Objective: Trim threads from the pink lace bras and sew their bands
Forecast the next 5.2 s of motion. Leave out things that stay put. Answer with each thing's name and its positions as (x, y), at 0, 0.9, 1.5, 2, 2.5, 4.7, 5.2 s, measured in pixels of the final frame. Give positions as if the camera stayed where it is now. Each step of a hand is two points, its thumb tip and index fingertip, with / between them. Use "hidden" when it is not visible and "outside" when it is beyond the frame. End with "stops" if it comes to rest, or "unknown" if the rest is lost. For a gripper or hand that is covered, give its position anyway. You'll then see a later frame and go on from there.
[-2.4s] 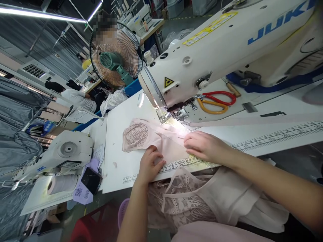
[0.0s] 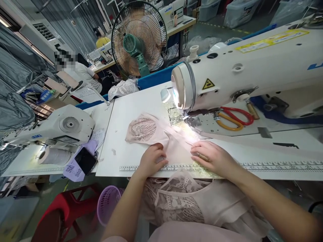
pink lace bra: (161, 134) (160, 135) (161, 134) (160, 134) (160, 135) (157, 135) (152, 140)
right hand: (193, 155)/(192, 155) (193, 155)/(191, 153) (193, 156)/(190, 155) (193, 158)/(190, 156) (192, 155)/(190, 155) (170, 163)/(167, 164) (179, 150)/(182, 155)

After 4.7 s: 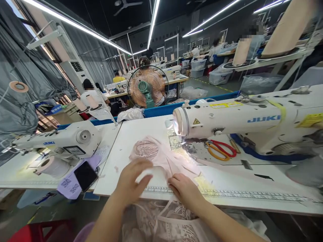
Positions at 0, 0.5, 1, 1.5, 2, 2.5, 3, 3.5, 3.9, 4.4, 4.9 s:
pink lace bra: (160, 156) (157, 158) (137, 181) (159, 179) (158, 170) (159, 169) (156, 162) (158, 159) stops
right hand: (171, 184)/(169, 186) (181, 166)/(183, 172) (177, 153)/(180, 160) (177, 170)/(171, 166) (185, 215)/(176, 198) (193, 176)/(188, 169) (198, 192)/(191, 179) (199, 186)/(191, 174) stops

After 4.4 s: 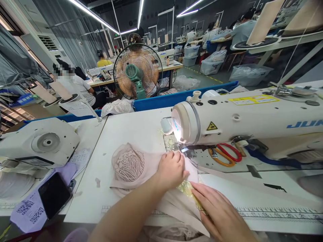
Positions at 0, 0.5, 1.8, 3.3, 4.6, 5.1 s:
pink lace bra: (150, 169) (150, 169) (150, 167) (148, 164) (145, 161) (144, 173)
left hand: (190, 171)/(184, 156) (188, 174)/(184, 158) (179, 171)/(181, 173) (174, 165)/(181, 167) (169, 158)/(173, 157) (124, 181)/(130, 171)
right hand: (201, 207)/(191, 191) (202, 207)/(190, 191) (202, 200)/(186, 185) (201, 200)/(186, 188) (206, 204)/(193, 196) (199, 224)/(181, 218)

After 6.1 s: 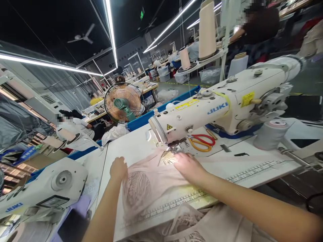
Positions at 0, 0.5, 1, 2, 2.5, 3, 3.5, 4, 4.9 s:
pink lace bra: (154, 182) (156, 187) (149, 178) (151, 172) (153, 175) (152, 173) (153, 172) stops
left hand: (132, 160)/(130, 160) (167, 161)/(170, 160) (175, 171)/(176, 165) (178, 169)/(175, 159) (179, 167)/(177, 159) (179, 167)/(177, 160) (178, 165)/(176, 159) (183, 171)/(180, 167) (177, 169)/(178, 165)
right hand: (177, 170)/(179, 170) (176, 184)/(170, 176) (189, 187)/(182, 179) (190, 187)/(184, 174) (190, 187)/(185, 173) (190, 185)/(185, 173) (191, 185)/(186, 174) stops

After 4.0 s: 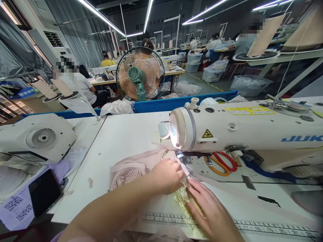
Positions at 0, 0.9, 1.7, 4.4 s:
pink lace bra: (147, 165) (145, 164) (143, 157) (135, 188)
left hand: (183, 182)/(179, 175) (175, 175)/(178, 171) (170, 163)/(173, 161) (117, 179)/(122, 166)

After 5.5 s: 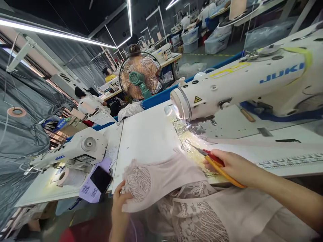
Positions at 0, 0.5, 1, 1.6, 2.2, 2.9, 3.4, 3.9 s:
pink lace bra: (159, 178) (159, 183) (158, 183) (156, 190) (156, 193) (161, 193) (161, 192) (172, 184)
red and orange handled scissors: (215, 161) (185, 160) (194, 158) (186, 157) (181, 157) (192, 163) (195, 165) (211, 171)
left hand: (128, 198)/(133, 198) (133, 187)/(139, 181) (178, 161)/(174, 160) (171, 164)/(170, 163) (174, 166)/(174, 166) (182, 167)/(182, 171) (186, 168)/(182, 171) (173, 162)/(171, 167)
right hand: (201, 162)/(211, 163) (190, 163)/(186, 160) (194, 161)/(195, 160) (191, 160)/(187, 158) (177, 162)/(183, 159) (187, 165)/(195, 163) (184, 167)/(194, 165) (200, 168)/(205, 170)

